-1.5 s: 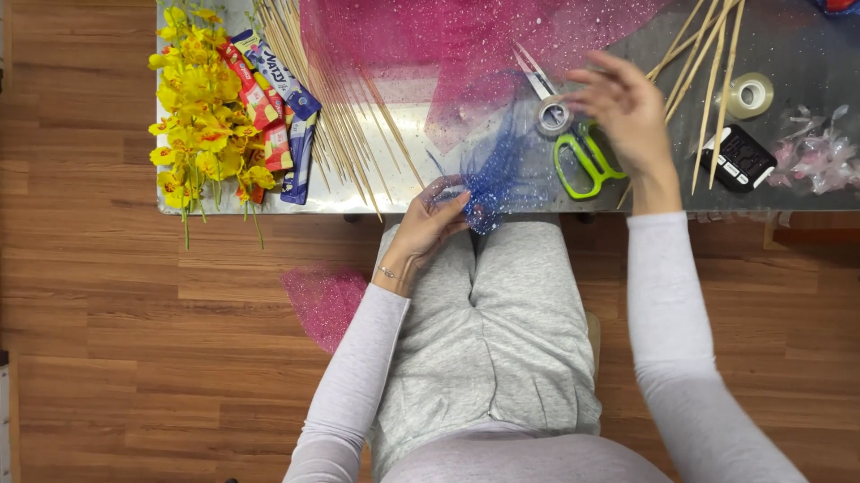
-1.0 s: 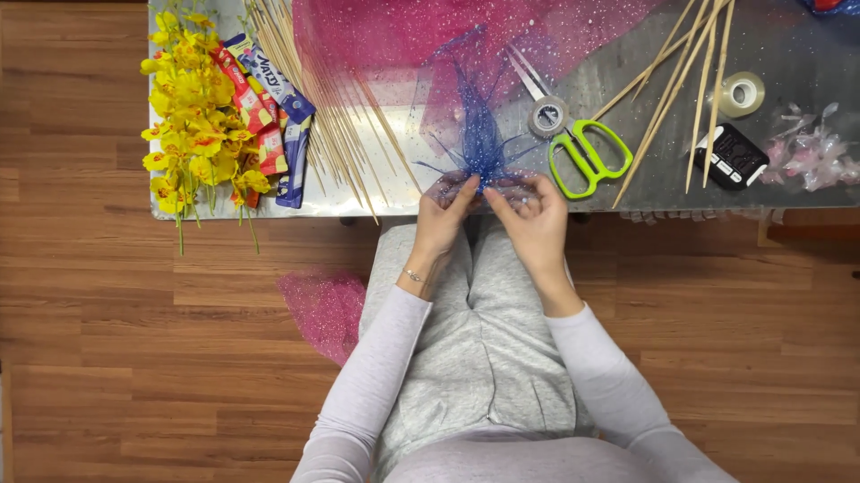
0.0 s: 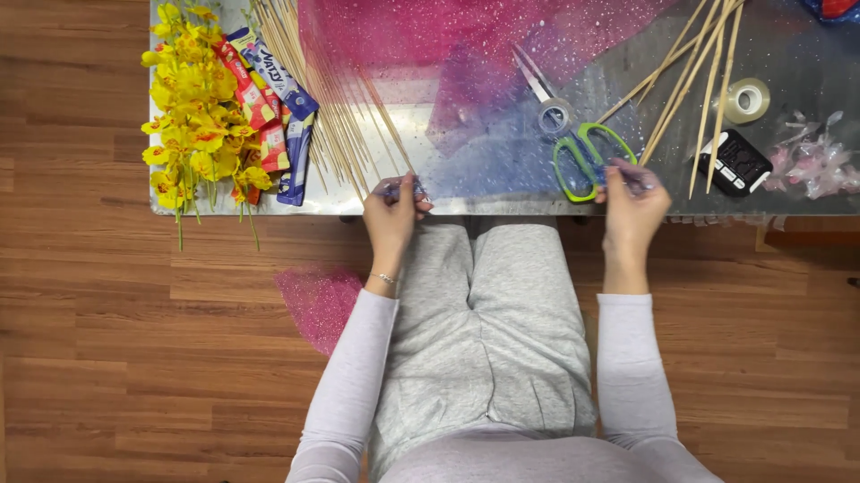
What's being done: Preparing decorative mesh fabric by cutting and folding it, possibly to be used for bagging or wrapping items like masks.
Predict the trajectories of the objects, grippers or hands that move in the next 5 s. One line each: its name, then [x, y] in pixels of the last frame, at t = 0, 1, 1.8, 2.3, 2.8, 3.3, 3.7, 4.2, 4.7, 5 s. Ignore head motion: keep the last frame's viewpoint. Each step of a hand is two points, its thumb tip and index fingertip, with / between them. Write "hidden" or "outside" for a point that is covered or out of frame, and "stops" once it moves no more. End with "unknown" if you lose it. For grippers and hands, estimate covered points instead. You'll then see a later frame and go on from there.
blue glitter mesh fabric: [517, 158] [512, 158] [511, 203] [462, 189] [456, 162] [435, 207] [515, 182] [502, 178] [498, 191] [479, 210]
left hand: [407, 177]/[411, 183] [457, 188]/[438, 140] [467, 264]/[479, 235] [437, 246]/[426, 231] [373, 161]/[371, 149] [346, 134]/[364, 140] [422, 189]/[388, 101] [382, 161]/[409, 144] [419, 177]/[416, 178] [426, 170]/[441, 158]
right hand: [609, 167]/[616, 163] [539, 139]/[591, 70] [509, 193]/[496, 192] [430, 150]/[440, 136] [503, 144]/[511, 143] [489, 109]/[476, 80] [590, 70]/[592, 64] [626, 95]/[620, 91] [610, 143]/[609, 109] [459, 154]/[449, 155]

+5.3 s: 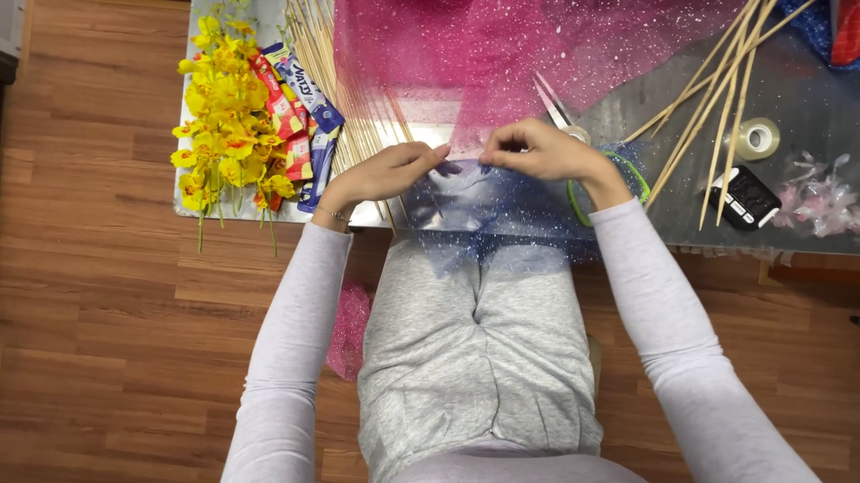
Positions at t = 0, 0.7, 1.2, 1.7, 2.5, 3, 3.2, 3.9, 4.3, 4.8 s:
blue glitter mesh fabric: [504, 212] [502, 205] [496, 211] [505, 224] [508, 224] [520, 205] [519, 194] stops
left hand: [442, 156]/[440, 178] [406, 164]/[411, 155] [406, 177]/[407, 179] [463, 242]/[465, 181] [488, 228]/[485, 198] [454, 183]/[447, 174] [443, 169]/[423, 158] [538, 218]/[533, 170] [535, 223]/[537, 178] [535, 228]/[539, 182]
right hand: [490, 163]/[489, 169] [577, 172]/[571, 164] [583, 194]/[583, 185] [578, 225]/[570, 209] [532, 226]/[542, 198] [571, 199]/[572, 190] [574, 193]/[585, 184] [571, 186]/[600, 178] [610, 162]/[611, 160] [605, 168]/[619, 166]

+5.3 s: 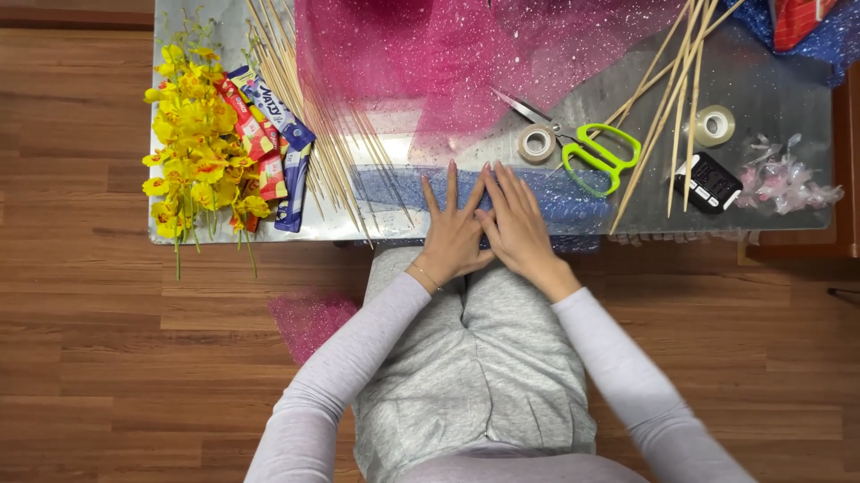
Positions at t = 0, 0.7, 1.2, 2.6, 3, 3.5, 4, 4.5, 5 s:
blue glitter mesh fabric: [486, 199] [472, 204] [483, 207] [503, 204] [485, 207] [464, 203] [440, 182] [449, 176] [455, 191]
left hand: [508, 242]/[509, 193] [419, 212]/[420, 178] [402, 213]/[410, 208] [439, 209]/[425, 190] [430, 185]/[427, 177] [424, 154]/[422, 152] [415, 144]/[420, 163] [422, 141]/[416, 143] [441, 163]/[430, 152]
right hand: [480, 207]/[489, 171] [512, 208]/[527, 170] [523, 209]/[522, 168] [445, 199]/[446, 157] [447, 185]/[446, 176] [440, 166]/[441, 157] [439, 171]/[437, 174] [464, 179]/[465, 166] [458, 171]/[460, 164]

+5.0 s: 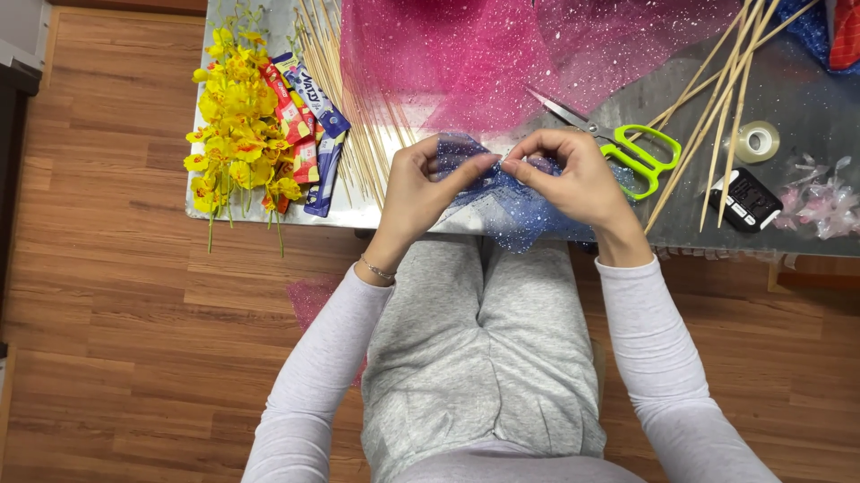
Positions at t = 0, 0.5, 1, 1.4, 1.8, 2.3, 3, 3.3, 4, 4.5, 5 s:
blue glitter mesh fabric: [500, 190] [502, 176] [493, 178] [507, 188] [490, 173] [496, 176] [510, 204] [510, 201] [522, 188] [516, 204] [513, 205]
left hand: [488, 162]/[477, 150] [490, 155]/[482, 148] [502, 165]/[481, 140] [500, 171]/[483, 153] [485, 150]/[472, 153] [498, 153]/[482, 149] [499, 158]/[482, 149] [491, 159]/[476, 151] [471, 146]/[458, 142] [483, 167]/[467, 164] [491, 173]/[479, 160]
right hand: [503, 171]/[506, 165] [513, 163]/[520, 159] [506, 171]/[500, 175] [523, 161]/[524, 152] [507, 170]/[503, 174] [511, 172]/[506, 175] [513, 179]/[509, 161] [521, 190]/[525, 176] [555, 186]/[556, 179] [496, 188]/[501, 162] [494, 182]/[495, 171]

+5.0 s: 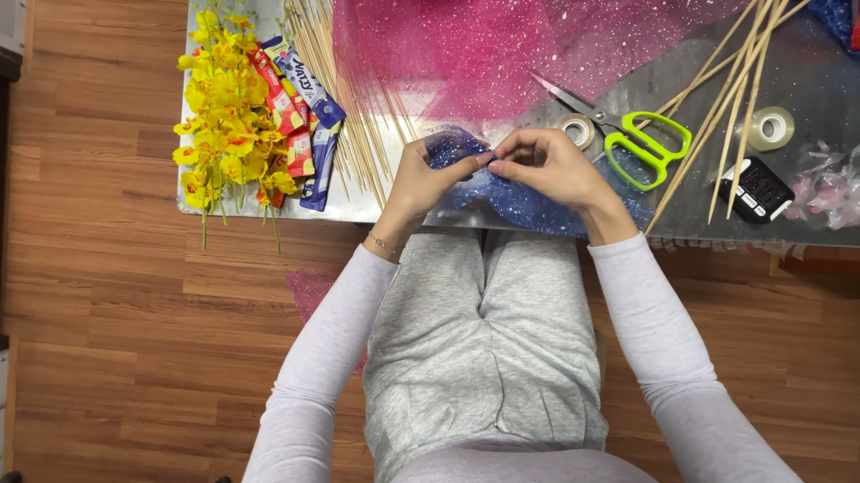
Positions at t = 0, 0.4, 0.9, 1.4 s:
blue glitter mesh fabric: [511, 195] [531, 201] [559, 200] [558, 200]
left hand: [487, 162]/[475, 148] [497, 159]/[493, 145] [516, 175]/[530, 152] [518, 169]/[511, 144]
right hand: [491, 172]/[492, 160] [515, 176]/[517, 163] [536, 162]/[536, 149] [541, 169]/[542, 158]

